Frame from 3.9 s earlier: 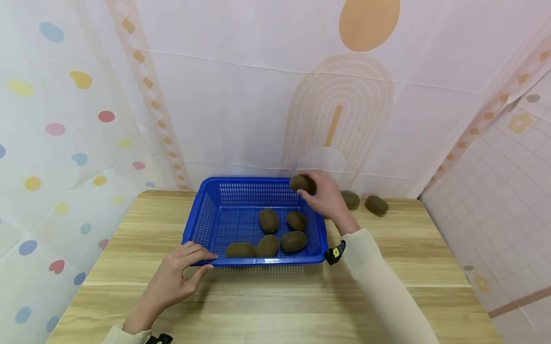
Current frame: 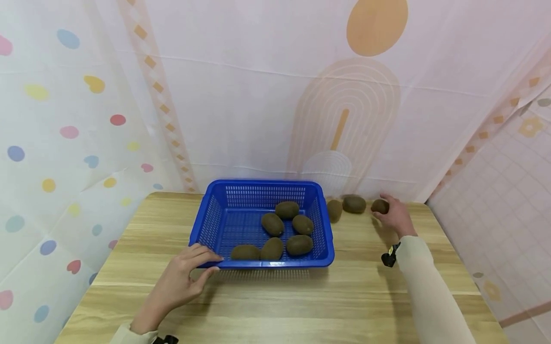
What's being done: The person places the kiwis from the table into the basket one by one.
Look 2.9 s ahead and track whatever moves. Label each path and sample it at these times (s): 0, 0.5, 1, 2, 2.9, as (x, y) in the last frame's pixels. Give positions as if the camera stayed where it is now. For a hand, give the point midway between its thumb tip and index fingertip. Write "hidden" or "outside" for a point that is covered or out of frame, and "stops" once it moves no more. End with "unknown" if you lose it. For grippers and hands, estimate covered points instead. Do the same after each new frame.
brown kiwi: (381, 206) (379, 207) (379, 200) (352, 186) hidden
right hand: (364, 203) (364, 204) (363, 197) (336, 184) unknown

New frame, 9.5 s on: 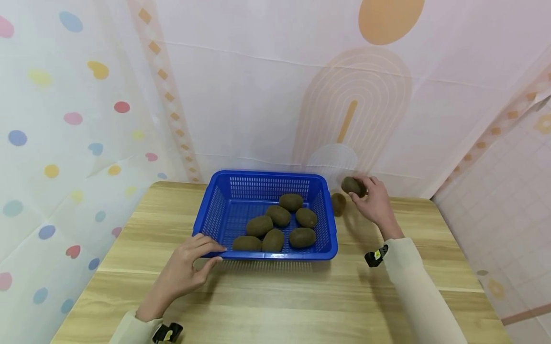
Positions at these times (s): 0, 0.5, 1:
brown kiwi: (353, 186) (341, 183) hidden
right hand: (338, 185) (326, 182) unknown

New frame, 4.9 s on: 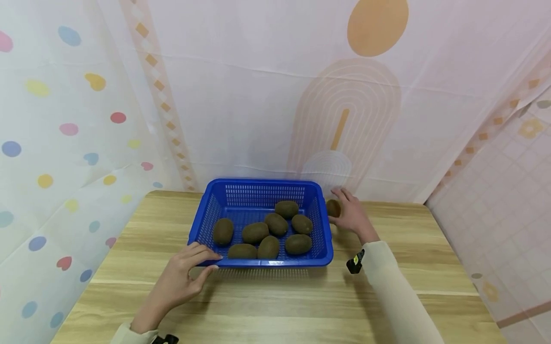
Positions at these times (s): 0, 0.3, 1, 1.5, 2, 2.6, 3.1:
brown kiwi: (333, 208) (333, 208) (334, 208) (338, 205) (339, 195) (321, 188) hidden
right hand: (316, 203) (314, 206) (316, 208) (321, 203) (321, 194) (303, 187) unknown

